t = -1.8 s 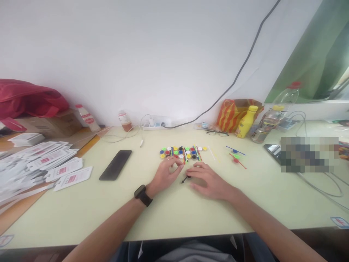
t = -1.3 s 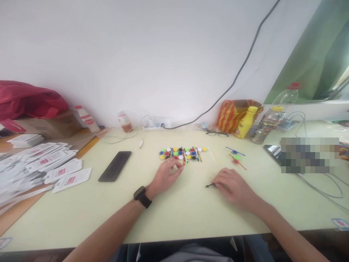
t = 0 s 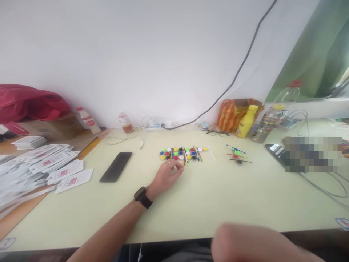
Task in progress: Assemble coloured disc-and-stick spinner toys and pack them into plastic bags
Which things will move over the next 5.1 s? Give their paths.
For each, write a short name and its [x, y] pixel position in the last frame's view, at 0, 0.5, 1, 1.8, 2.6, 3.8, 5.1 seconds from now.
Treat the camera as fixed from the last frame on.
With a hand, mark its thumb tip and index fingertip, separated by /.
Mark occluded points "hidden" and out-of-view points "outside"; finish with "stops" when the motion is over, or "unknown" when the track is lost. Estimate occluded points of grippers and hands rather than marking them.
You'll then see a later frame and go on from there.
white plastic disc: [200, 149] [200, 149] [200, 149] [200, 149] [204, 153] [218, 177] [218, 177]
white plastic stick: [212, 154] [213, 155] [213, 155] [212, 149] [208, 151] [201, 159] [189, 176]
left hand: [182, 168]/[183, 170] [183, 169]/[183, 171] [183, 168]/[183, 171] [182, 169]/[183, 172] [183, 169]/[183, 172] [188, 178]/[188, 173] [184, 176]/[188, 176]

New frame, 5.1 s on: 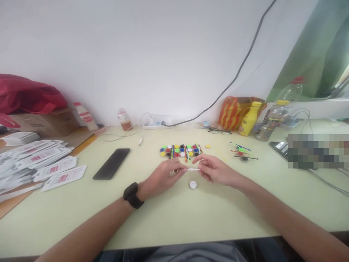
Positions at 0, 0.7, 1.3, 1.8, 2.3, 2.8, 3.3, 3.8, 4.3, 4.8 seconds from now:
white plastic stick: [193, 170] [189, 185] [189, 185] [192, 179] [195, 182] [195, 182] [195, 182] [195, 182] [195, 182] [191, 181]
left hand: [186, 171]/[190, 172] [193, 187]/[196, 183] [192, 187]/[196, 179] [186, 171]/[189, 169] [184, 166]/[188, 163] [183, 163]/[187, 163] [184, 165]/[188, 165] stops
right hand: [196, 167]/[192, 168] [194, 183]/[196, 182] [197, 178]/[196, 180] [191, 179]/[195, 182] [192, 174]/[196, 171] [198, 168]/[198, 179] [198, 165]/[194, 163] [198, 163]/[206, 177] [199, 160]/[209, 171] [197, 180]/[196, 182]

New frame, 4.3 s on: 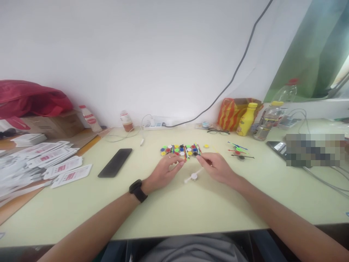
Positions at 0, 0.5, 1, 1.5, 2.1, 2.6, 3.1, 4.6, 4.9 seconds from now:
white plastic disc: [194, 176] [193, 177] [186, 168] [186, 166] [185, 163] [184, 160] [189, 168] [230, 152] hidden
white plastic stick: [194, 175] [189, 176] [186, 172] [188, 169] [186, 165] [185, 164] [189, 169] [230, 152] hidden
left hand: [183, 164]/[186, 165] [184, 164]/[187, 163] [188, 167]/[192, 164] [186, 167]/[184, 164] [183, 162]/[184, 160] [182, 163]/[184, 158] [187, 173]/[187, 166] [187, 171]/[188, 171] [187, 174]/[188, 174]
right hand: [197, 158]/[207, 169] [195, 177]/[194, 178] [193, 168]/[187, 167] [193, 167]/[199, 176] [194, 162]/[202, 170] [197, 159]/[200, 165] [190, 171]/[194, 175] [234, 156]/[236, 154] [220, 153]/[222, 154]

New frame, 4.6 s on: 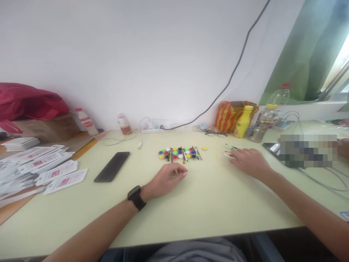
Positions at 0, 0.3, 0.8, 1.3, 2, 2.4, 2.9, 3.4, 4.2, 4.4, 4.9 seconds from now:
yellow plastic disc: [204, 148] [204, 148] [204, 148] [204, 148] [204, 148] [204, 148] [204, 148] [208, 159] [209, 159] [208, 161] [209, 163]
yellow plastic stick: [219, 154] [218, 153] [217, 152] [212, 150] [212, 150] [211, 150] [210, 150] [215, 155] [216, 151] [216, 153] [216, 154]
right hand: [232, 158]/[234, 156] [219, 155]/[220, 157] [218, 152]/[218, 153] [215, 151]/[210, 151] [215, 151]/[211, 151] [215, 151]/[210, 151] [214, 151]/[210, 153] [217, 157]/[218, 161] [215, 149]/[212, 148] stops

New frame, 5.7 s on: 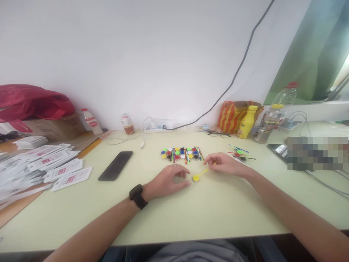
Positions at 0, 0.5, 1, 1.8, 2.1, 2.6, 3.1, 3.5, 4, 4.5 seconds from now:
yellow plastic stick: [204, 171] [195, 164] [190, 172] [190, 175] [194, 175] [193, 174] [193, 175] [193, 175] [193, 175] [193, 182]
left hand: [189, 184]/[190, 175] [187, 172]/[185, 162] [186, 174]/[186, 174] [188, 181]/[192, 177] [190, 181]/[196, 177] [194, 181]/[196, 176] [185, 165]/[189, 161] [184, 163]/[186, 160] [182, 161]/[183, 159] [183, 164]/[184, 160]
right hand: [209, 168]/[205, 167] [200, 169]/[199, 167] [196, 175]/[197, 177] [197, 177]/[196, 180] [200, 176]/[200, 180] [199, 176]/[198, 175] [206, 154]/[222, 173] [204, 158]/[206, 166] [198, 175]/[192, 175] [197, 178]/[192, 180]

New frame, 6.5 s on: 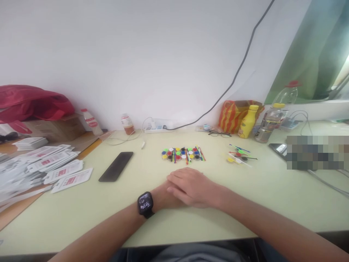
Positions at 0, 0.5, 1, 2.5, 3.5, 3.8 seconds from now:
left hand: [204, 178]/[208, 178] [166, 198]/[184, 186] unknown
right hand: [170, 190]/[170, 186] [157, 209]/[169, 190] [177, 189]/[181, 187] [175, 190]/[172, 192] [173, 203]/[174, 199] [173, 204]/[178, 199]

